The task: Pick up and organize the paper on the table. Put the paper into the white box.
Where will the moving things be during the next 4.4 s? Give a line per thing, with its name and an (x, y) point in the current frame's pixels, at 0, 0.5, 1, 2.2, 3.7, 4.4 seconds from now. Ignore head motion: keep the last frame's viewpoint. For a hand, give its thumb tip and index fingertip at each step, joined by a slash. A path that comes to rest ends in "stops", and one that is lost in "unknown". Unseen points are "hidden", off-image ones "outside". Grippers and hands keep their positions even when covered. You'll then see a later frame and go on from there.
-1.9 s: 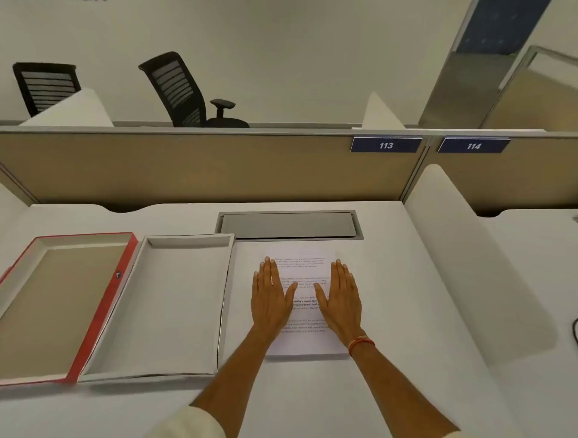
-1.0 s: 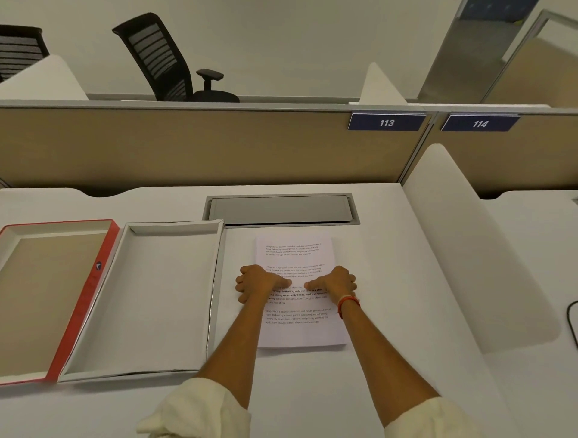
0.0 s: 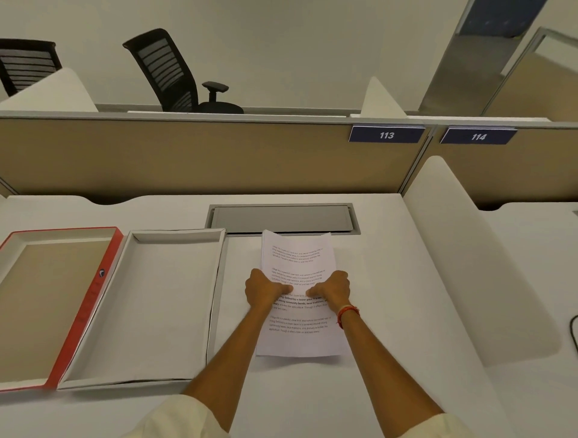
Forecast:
stack of printed white paper: (300, 291) (311, 260) (317, 274) (304, 270) (147, 294) (152, 295)
left hand: (291, 283)/(270, 277) (304, 259)/(275, 252) (303, 273)/(279, 261) (292, 261)/(267, 256) (135, 288)/(128, 280) (141, 287)/(131, 282)
right hand: (307, 291)/(327, 279) (323, 256)/(351, 243) (326, 271)/(360, 259) (310, 262)/(341, 254) (177, 284)/(195, 273) (186, 289)/(194, 279)

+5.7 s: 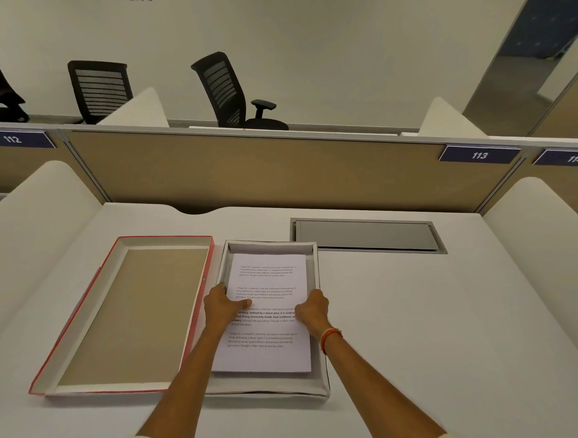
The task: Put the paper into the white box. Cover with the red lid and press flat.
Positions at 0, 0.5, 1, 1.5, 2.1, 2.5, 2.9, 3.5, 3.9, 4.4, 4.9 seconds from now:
left hand: (253, 303)/(235, 297) (250, 302)/(236, 297) (251, 300)/(236, 294) (255, 309)/(247, 309) (262, 338)/(259, 339) (261, 337)/(262, 344) (261, 331)/(265, 339) (260, 332)/(265, 341) (230, 322)/(244, 337) (69, 341)/(45, 331) (49, 353)/(45, 348)
right hand: (298, 308)/(302, 303) (298, 311)/(302, 303) (296, 309)/(301, 303) (297, 282)/(300, 274) (281, 252)/(278, 253) (273, 252)/(275, 261) (272, 252)/(271, 261) (273, 252)/(269, 258) (272, 248)/(265, 243) (182, 319)/(190, 304) (180, 342)/(178, 330)

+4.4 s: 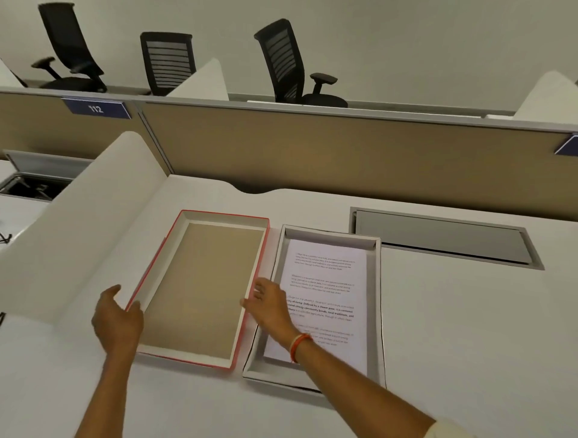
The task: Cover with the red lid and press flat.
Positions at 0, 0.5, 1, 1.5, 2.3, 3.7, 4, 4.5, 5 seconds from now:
red box lid: (201, 285) (200, 286) (191, 274) (213, 273) (290, 284) (322, 302) (321, 304) stops
left hand: (140, 306)/(121, 294) (123, 313)/(119, 307) (102, 278)/(106, 271) (171, 284)/(147, 261) (237, 278)/(242, 267) (272, 292)/(261, 274) (270, 296)/(261, 276) (310, 287)/(292, 256) (310, 288)/(296, 257)
right hand: (240, 302)/(247, 287) (236, 323)/(234, 311) (190, 244)/(206, 265) (186, 239)/(191, 236) (365, 280)/(359, 276) (383, 312)/(389, 303) (382, 311)/(382, 305) (346, 294)/(368, 268) (344, 293)/(363, 271)

